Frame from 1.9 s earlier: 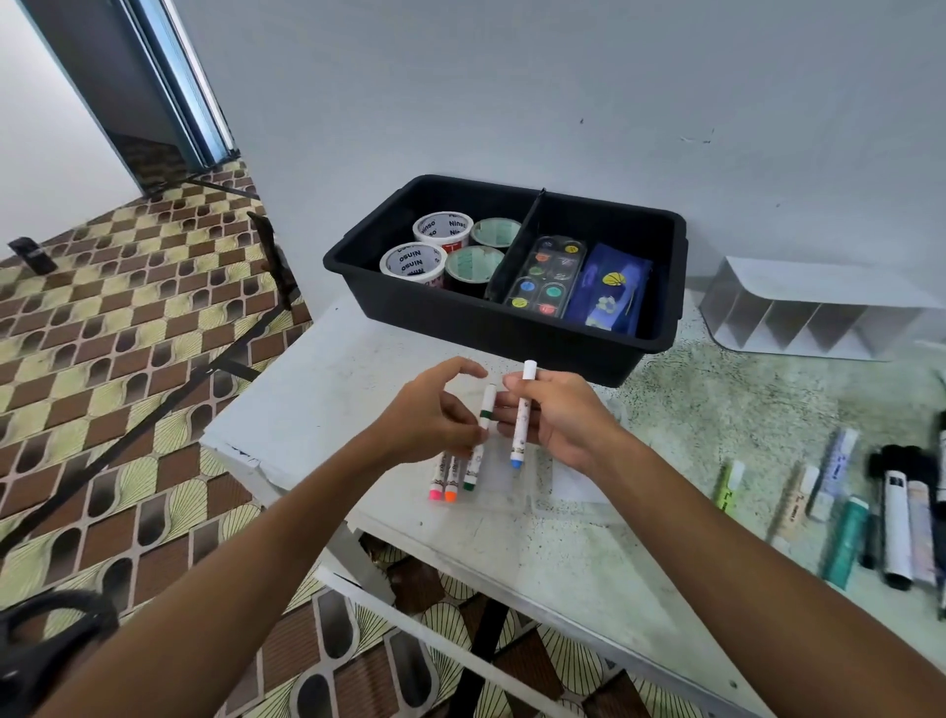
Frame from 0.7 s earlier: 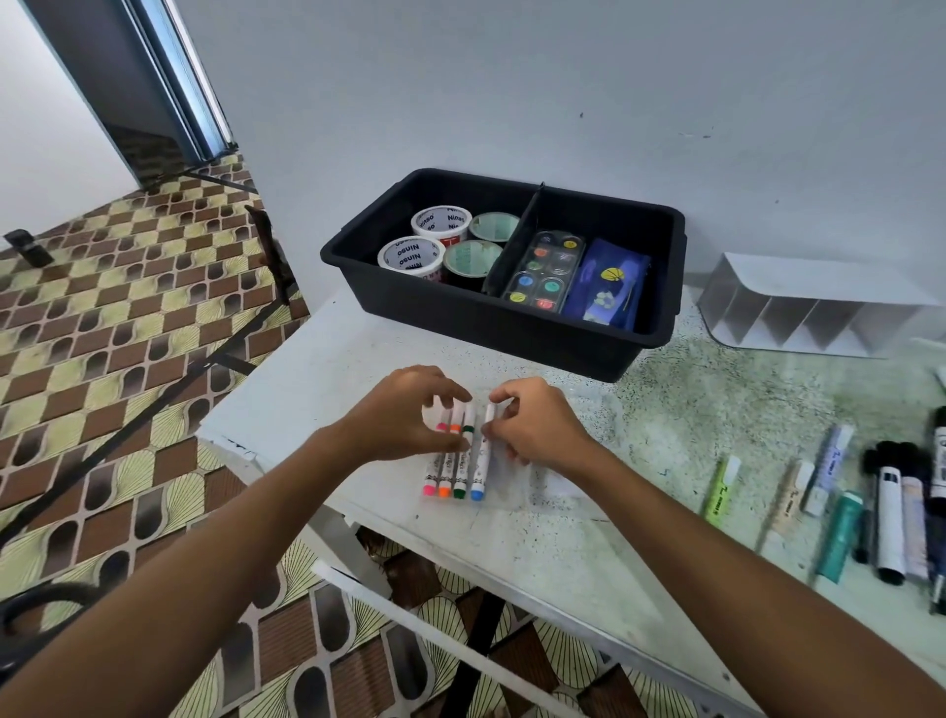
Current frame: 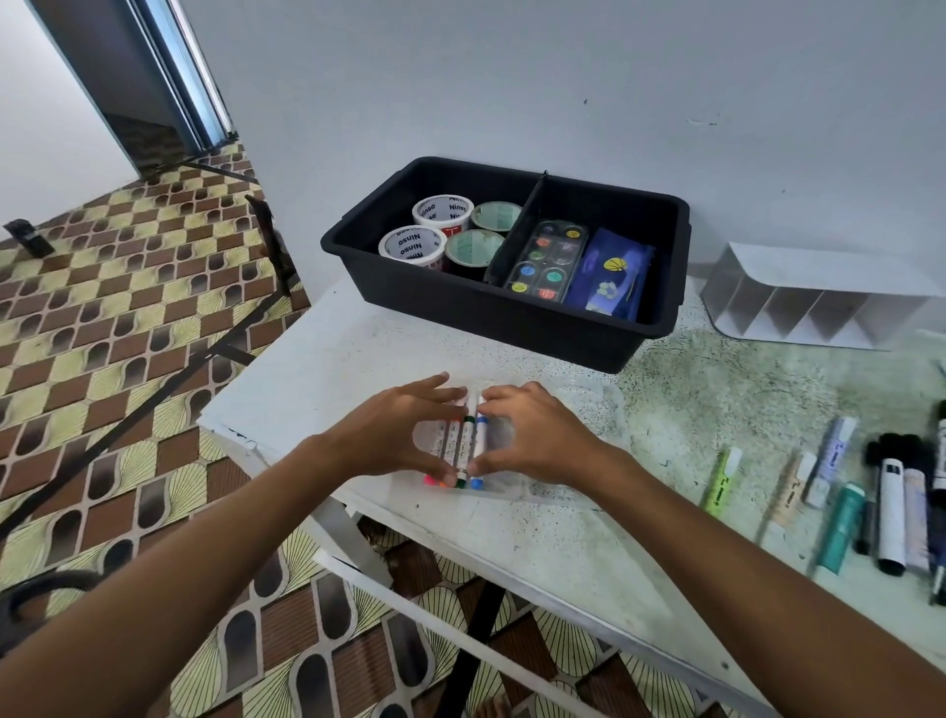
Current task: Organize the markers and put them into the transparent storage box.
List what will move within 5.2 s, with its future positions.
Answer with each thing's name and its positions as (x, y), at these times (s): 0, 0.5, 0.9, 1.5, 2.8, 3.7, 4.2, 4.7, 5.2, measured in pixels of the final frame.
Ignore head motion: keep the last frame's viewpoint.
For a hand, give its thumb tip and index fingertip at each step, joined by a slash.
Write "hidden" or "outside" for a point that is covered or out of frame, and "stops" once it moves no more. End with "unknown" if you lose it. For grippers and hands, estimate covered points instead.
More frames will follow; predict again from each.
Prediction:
left hand: (457, 469)/(471, 409) (458, 471)/(470, 407) (480, 457)/(490, 408) (907, 471)/(904, 443) outside outside outside outside outside
right hand: (462, 464)/(474, 402) (459, 466)/(472, 399) (502, 433)/(498, 399) outside/(943, 405) outside outside outside outside outside

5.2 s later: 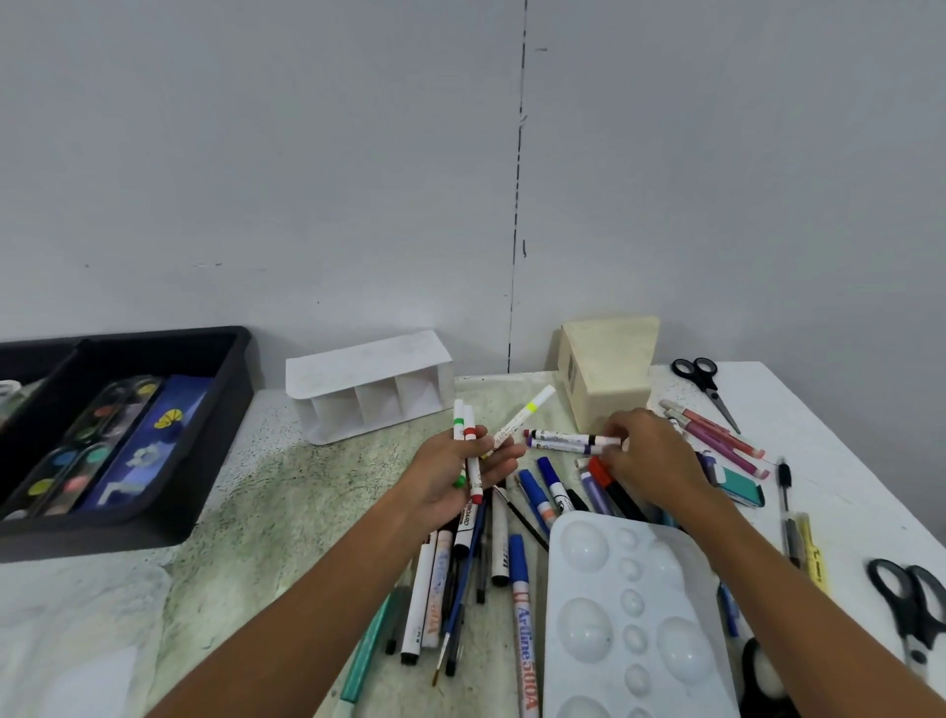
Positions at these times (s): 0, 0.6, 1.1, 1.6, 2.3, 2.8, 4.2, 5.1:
white marker with light green band: (458, 443) (221, 542) outside outside outside outside outside outside
white marker with red band: (471, 454) (247, 554) outside outside outside outside outside outside
white marker with yellow band: (520, 419) (294, 507) outside outside outside outside outside outside
white marker with black band: (588, 440) (329, 508) outside outside outside outside stops
left hand: (495, 446)/(490, 432) (297, 538)/(286, 524) (26, 687)/(69, 649) outside outside outside outside outside
right hand: (605, 441)/(598, 436) (343, 465)/(346, 460) (14, 607)/(35, 602) outside outside outside outside outside/(35, 653)

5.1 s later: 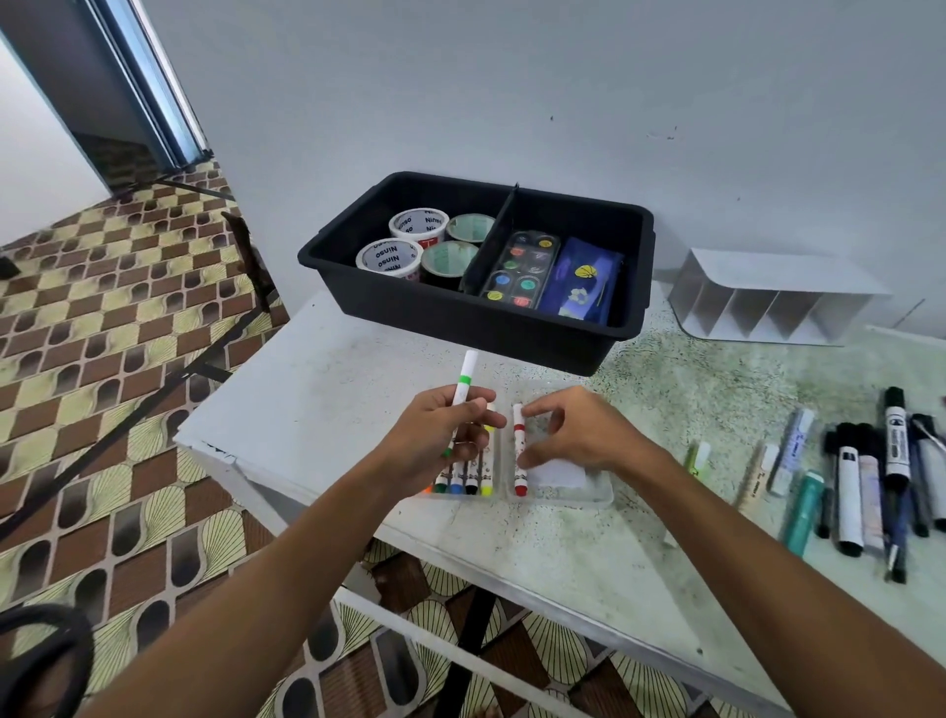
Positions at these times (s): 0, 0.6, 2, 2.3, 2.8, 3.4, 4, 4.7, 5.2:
white marker with light green band: (458, 400) (511, 407) (534, 438) stops
white plastic paint palette: hidden hidden outside outside outside outside (774, 405) (749, 401) (749, 401)
left hand: (479, 404)/(496, 402) (512, 412)/(506, 363) (521, 498)/(529, 469) (604, 469)/(609, 451) outside outside (755, 444)/(705, 366) outside outside
right hand: (513, 462)/(519, 410) (530, 379)/(528, 364) (560, 410)/(549, 401) (656, 403)/(643, 391) outside outside (795, 403)/(829, 386) outside outside

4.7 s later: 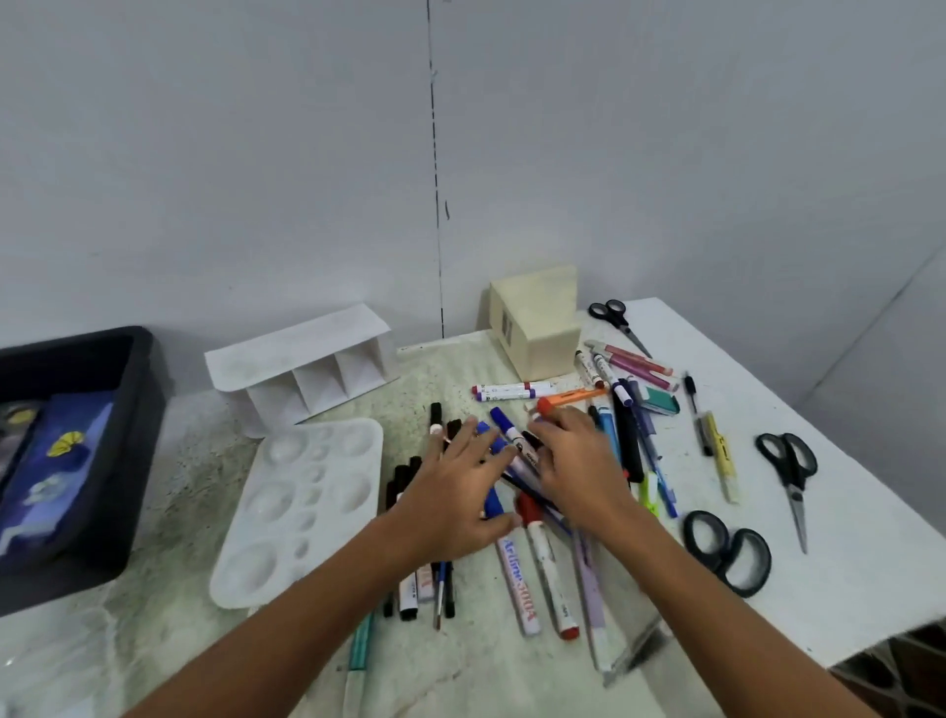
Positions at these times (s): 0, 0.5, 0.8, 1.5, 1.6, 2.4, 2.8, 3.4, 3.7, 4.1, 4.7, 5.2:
white marker with magenta band: (508, 388) (508, 388) (517, 389) (507, 383) (504, 372) (477, 357) (410, 380) (91, 576) outside outside outside outside
white marker with purple band: (513, 395) (513, 395) (513, 395) (513, 395) (513, 395) (500, 357) (437, 378) (107, 571) outside outside outside outside
white marker with brown band: (587, 370) (587, 370) (587, 370) (601, 327) (630, 319) (632, 344) (525, 351) (237, 486) (17, 641) outside outside outside
white marker with dark blue band: (612, 380) (612, 380) (612, 380) (612, 380) (612, 380) (610, 374) (503, 397) (177, 613) outside outside outside outside
left hand: (524, 513)/(513, 438) (516, 498)/(516, 476) (508, 400)/(510, 387) (512, 381)/(510, 377) (508, 370)/(511, 370) (500, 363)/(506, 361) (463, 390)/(460, 406) (112, 589)/(68, 628) outside outside outside outside
right hand: (533, 447)/(527, 423) (552, 444)/(540, 433) (592, 392)/(587, 386) (610, 340)/(609, 328) (625, 337)/(623, 334) (594, 371)/(599, 380) (486, 390)/(493, 395) (219, 559)/(227, 508) (26, 712)/(28, 666) outside/(8, 708) outside outside/(8, 664)

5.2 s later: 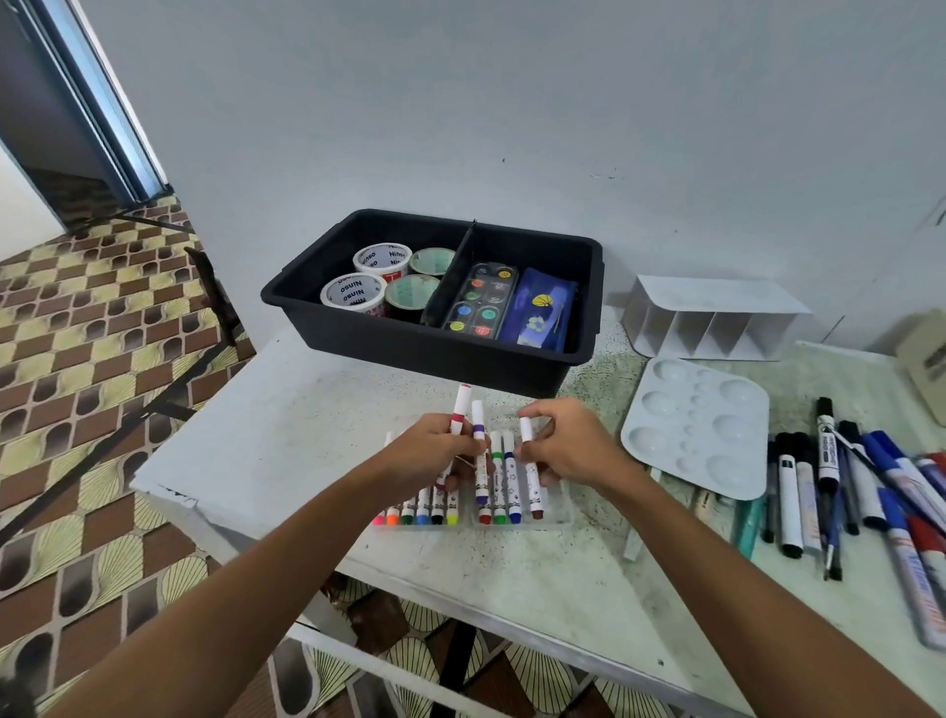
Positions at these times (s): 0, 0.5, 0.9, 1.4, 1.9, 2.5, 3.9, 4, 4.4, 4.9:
clear plastic marker case: (470, 481) (470, 481) (470, 481) (470, 481) (470, 481) (470, 481) (470, 481) (470, 481) (470, 481) (448, 469)
white marker with magenta band: (455, 429) (455, 431) (455, 432) (458, 431) (496, 441) (518, 505) (554, 478) (554, 478) (554, 478) (530, 478)
white marker with purple band: (479, 452) (479, 453) (479, 453) (482, 455) (541, 466) (539, 477) stops
left hand: (484, 439)/(486, 445) (482, 441)/(486, 448) (483, 438)/(486, 447) (486, 445)/(491, 455) (525, 483)/(513, 452) (538, 530)/(550, 478) (548, 525)/(557, 488) (548, 525)/(555, 489) (543, 531)/(547, 482) (415, 514)/(418, 432)
right hand: (516, 454)/(516, 414) (527, 482)/(523, 425) (522, 491)/(518, 444) (512, 447)/(501, 419) (539, 435)/(538, 417) (532, 460)/(531, 442) (557, 442)/(538, 427) (568, 450)/(543, 431) (551, 454)/(545, 427) (501, 538)/(509, 433)

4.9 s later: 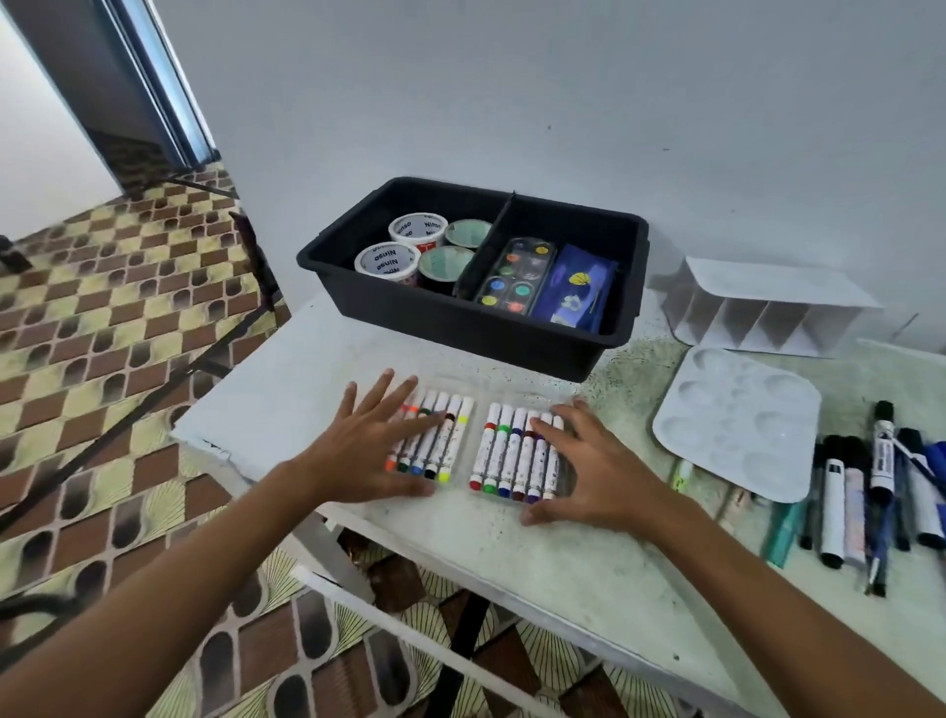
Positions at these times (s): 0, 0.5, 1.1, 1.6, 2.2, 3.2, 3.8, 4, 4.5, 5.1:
clear plastic marker case: (470, 444) (437, 423) (447, 438) (432, 439) (431, 440) (496, 450) (508, 429) (522, 360) (530, 247) (512, 277)
white marker with dark green band: (417, 431) (394, 383) hidden hidden hidden hidden hidden hidden hidden hidden
white marker with light blue band: (430, 434) (406, 391) hidden hidden hidden hidden hidden hidden hidden hidden
white marker with yellow band: (455, 440) (413, 413) hidden hidden hidden hidden hidden hidden hidden hidden
white marker with black band: (442, 437) (410, 403) hidden hidden hidden hidden hidden hidden hidden hidden
left hand: (434, 485)/(442, 405) (389, 379)/(370, 337) (447, 480)/(436, 415) (416, 486)/(430, 439) (409, 484)/(405, 432) (471, 480)/(470, 441) (500, 496)/(478, 387) (514, 433)/(488, 320) (523, 286)/(514, 213) (506, 282)/(513, 264)
right hand: (519, 516)/(534, 412) (486, 497)/(515, 397) (508, 455)/(506, 366) (478, 485)/(484, 423) (475, 480)/(488, 441) (530, 436)/(532, 379) (516, 533)/(551, 380) (534, 468)/(567, 310) (559, 305)/(568, 227) (516, 285)/(533, 260)

